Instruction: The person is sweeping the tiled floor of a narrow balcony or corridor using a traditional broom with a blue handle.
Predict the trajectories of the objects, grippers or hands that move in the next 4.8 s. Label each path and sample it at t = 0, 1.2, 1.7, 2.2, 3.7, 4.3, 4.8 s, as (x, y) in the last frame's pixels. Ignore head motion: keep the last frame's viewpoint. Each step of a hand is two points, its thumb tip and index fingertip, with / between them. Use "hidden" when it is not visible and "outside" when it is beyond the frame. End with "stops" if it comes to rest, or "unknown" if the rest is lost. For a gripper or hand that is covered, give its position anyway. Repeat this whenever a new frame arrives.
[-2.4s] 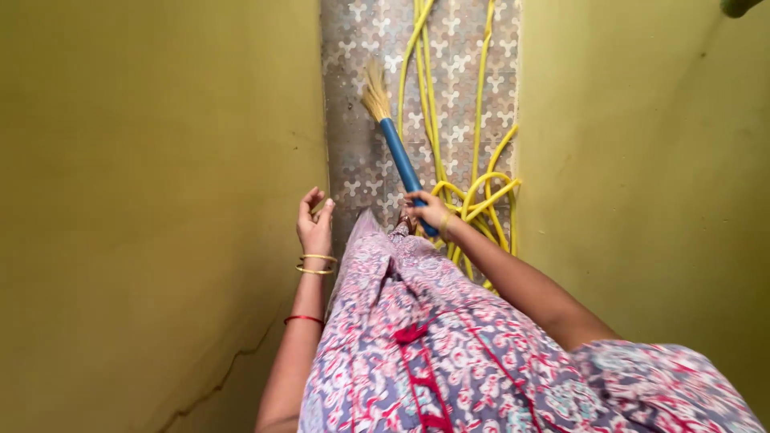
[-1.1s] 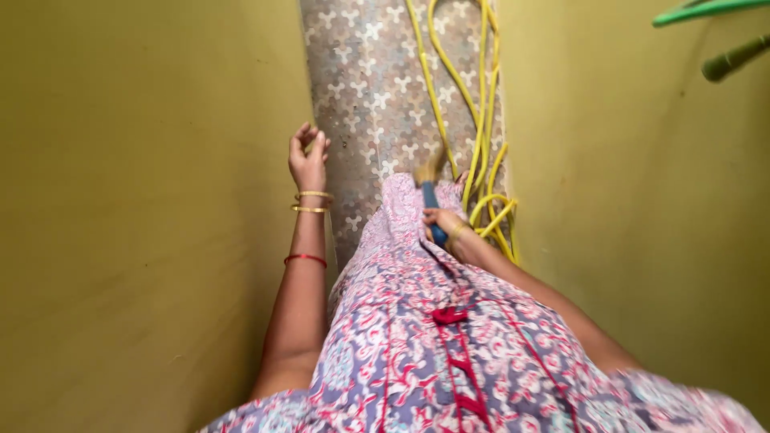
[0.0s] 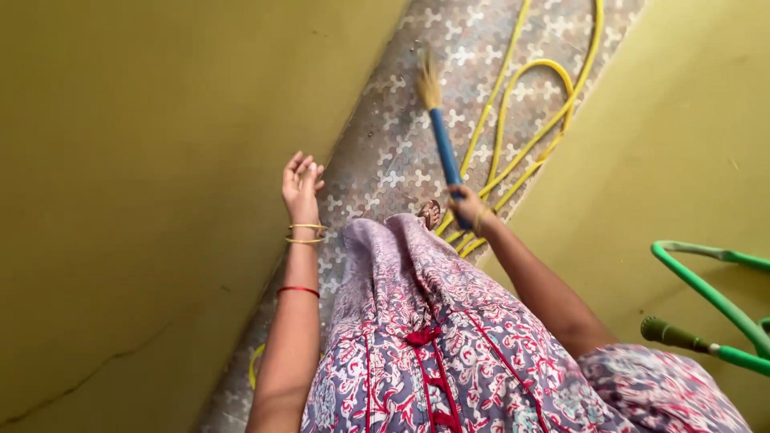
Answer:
straw broom with blue handle: (439, 130) (435, 168) (415, 181) (413, 205) (468, 110) (436, 166) (471, 114)
left hand: (311, 168)/(300, 155) (320, 165)/(323, 157) (316, 181)/(318, 172) (327, 176)/(330, 168) (332, 168)/(334, 160) (356, 127)/(362, 121) (343, 117)/(350, 114)
right hand: (444, 206)/(445, 193) (487, 248)/(494, 255) (470, 227)/(475, 229) (487, 264)/(486, 261) (493, 182)/(492, 183) (427, 148)/(430, 152) (438, 167)/(442, 161)

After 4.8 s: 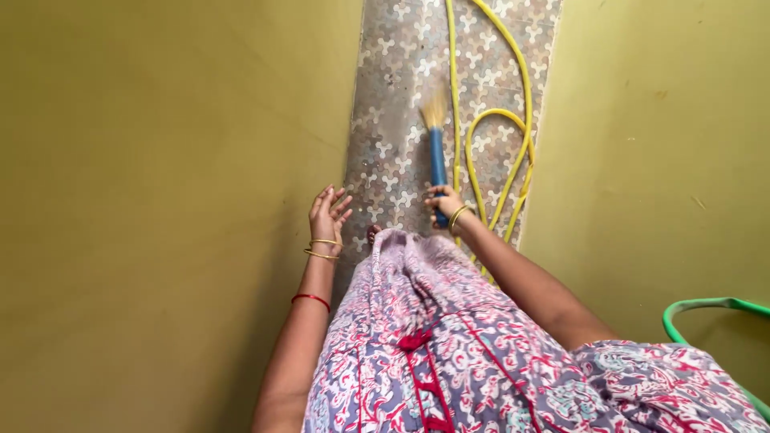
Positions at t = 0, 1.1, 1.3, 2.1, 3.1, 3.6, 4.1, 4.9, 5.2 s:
straw broom with blue handle: (437, 144) (409, 160) (423, 222) (409, 182) (414, 202) (416, 79) (429, 187) (410, 129) (387, 149)
left hand: (328, 193)/(333, 187) (330, 201)/(331, 195) (329, 196)/(330, 190) (331, 197)/(332, 191) (336, 196)/(336, 191) (335, 199)/(336, 193) (327, 163)/(328, 159) (343, 67)/(347, 68) (339, 39)/(345, 45)
right hand: (427, 200)/(428, 193) (517, 218)/(507, 218) (510, 233)/(512, 231) (510, 220)/(504, 217) (507, 208)/(498, 210) (468, 122)/(469, 121) (520, 191)/(513, 193) (459, 201)/(454, 195) (436, 217)/(431, 209)

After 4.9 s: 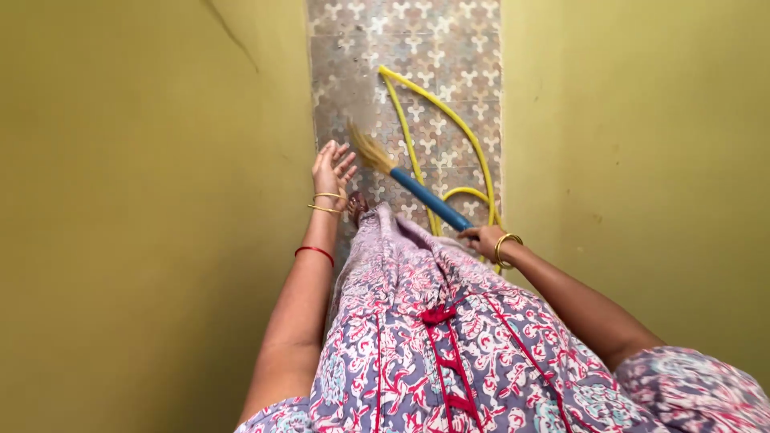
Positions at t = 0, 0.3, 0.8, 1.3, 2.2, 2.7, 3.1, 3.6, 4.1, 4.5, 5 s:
straw broom with blue handle: (405, 180) (386, 203) (397, 182) (421, 173) (496, 173) (466, 307) (458, 417) outside outside outside outside
left hand: (331, 146)/(335, 141) (323, 119)/(328, 118) (296, 129)/(303, 129) (312, 160)/(318, 160) (298, 100)/(305, 94) (285, 341)/(287, 322) outside outside outside outside outside
right hand: (467, 244)/(460, 237) (446, 264)/(439, 254) (439, 256)/(433, 246) (410, 188)/(408, 186) (483, 154)/(481, 157) (465, 384)/(462, 364) outside outside outside outside outside

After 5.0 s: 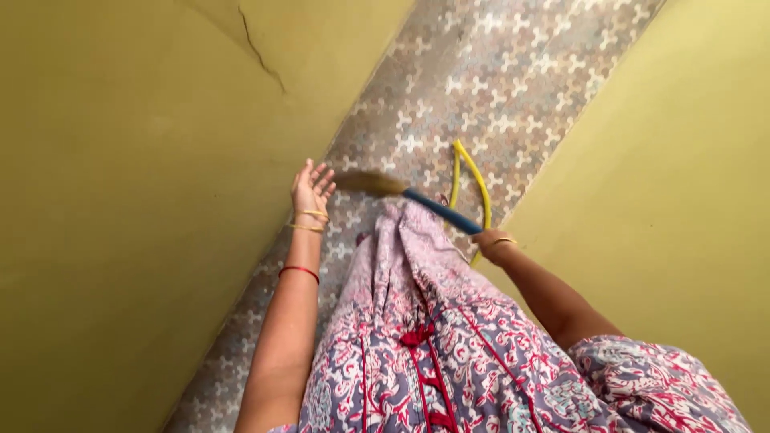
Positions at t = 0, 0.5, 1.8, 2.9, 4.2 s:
straw broom with blue handle: (415, 196) (413, 176) (397, 226) (550, 103) (434, 64)
left hand: (307, 162)/(310, 162) (326, 172)/(330, 168) (340, 159)/(342, 159) (417, 97)/(412, 100) outside
right hand: (478, 243)/(469, 243) (477, 252)/(469, 242) (453, 251)/(455, 250) (589, 167)/(586, 169) (506, 106)/(503, 113)

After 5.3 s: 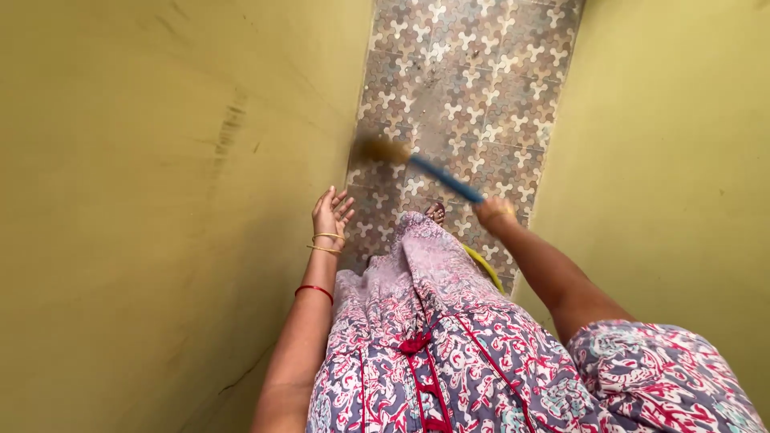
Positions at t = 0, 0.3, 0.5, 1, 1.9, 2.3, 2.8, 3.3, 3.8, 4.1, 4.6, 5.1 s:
straw broom with blue handle: (421, 164) (438, 119) (433, 188) (498, 105) (443, 96) (434, 144) (504, 71) (490, 219) (476, 29) (502, 178) (491, 14) (522, 114)
left hand: (331, 188)/(334, 187) (337, 175)/(340, 176) (340, 162)/(344, 164) (371, 138)/(372, 141) (351, 151)/(355, 154) (359, 127)/(361, 132) (400, 41)/(404, 51) outside outside outside outside outside
right hand: (480, 213)/(484, 214) (475, 203)/(471, 199) (511, 245)/(519, 245) (538, 174)/(538, 175) (495, 147)/(495, 145) (504, 188)/(509, 191) (546, 168)/(537, 154) (467, 248)/(465, 253) (458, 108)/(458, 116) (456, 206)/(458, 213) (459, 72)/(459, 78) (507, 119)/(506, 122)

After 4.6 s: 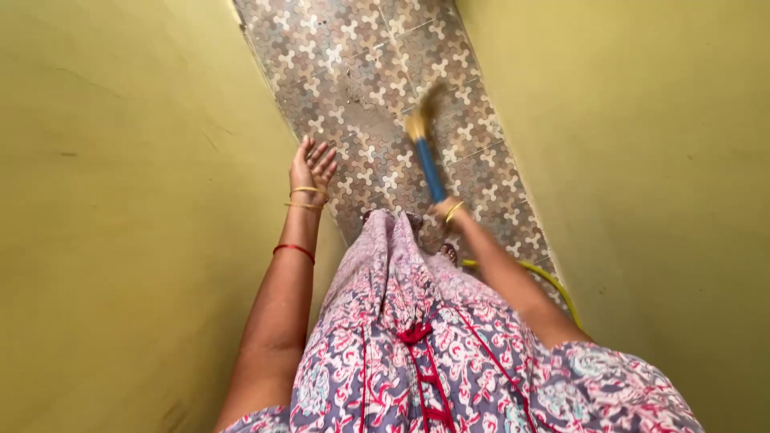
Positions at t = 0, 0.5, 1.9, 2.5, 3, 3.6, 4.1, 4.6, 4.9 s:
straw broom with blue handle: (423, 149) (499, 200) outside (444, 131) (480, 121) (453, 100) (463, 101) (428, 120) (491, 232)
left hand: (304, 137)/(314, 138) (276, 82)/(290, 88) (335, 37)/(336, 46) (400, 200)/(400, 193) (402, 222)/(400, 217) (417, 176)/(412, 174) (440, 238)/(434, 232) (462, 269)/(456, 260) (472, 289)/(468, 282)
right hand: (429, 210)/(432, 212) (490, 211)/(491, 215) (487, 40)/(486, 49) (554, 102)/(547, 95) (573, 64)/(550, 59) (558, 68)/(533, 61) (544, 49)/(528, 40) (521, 68)/(493, 62) (515, 155)/(496, 173)

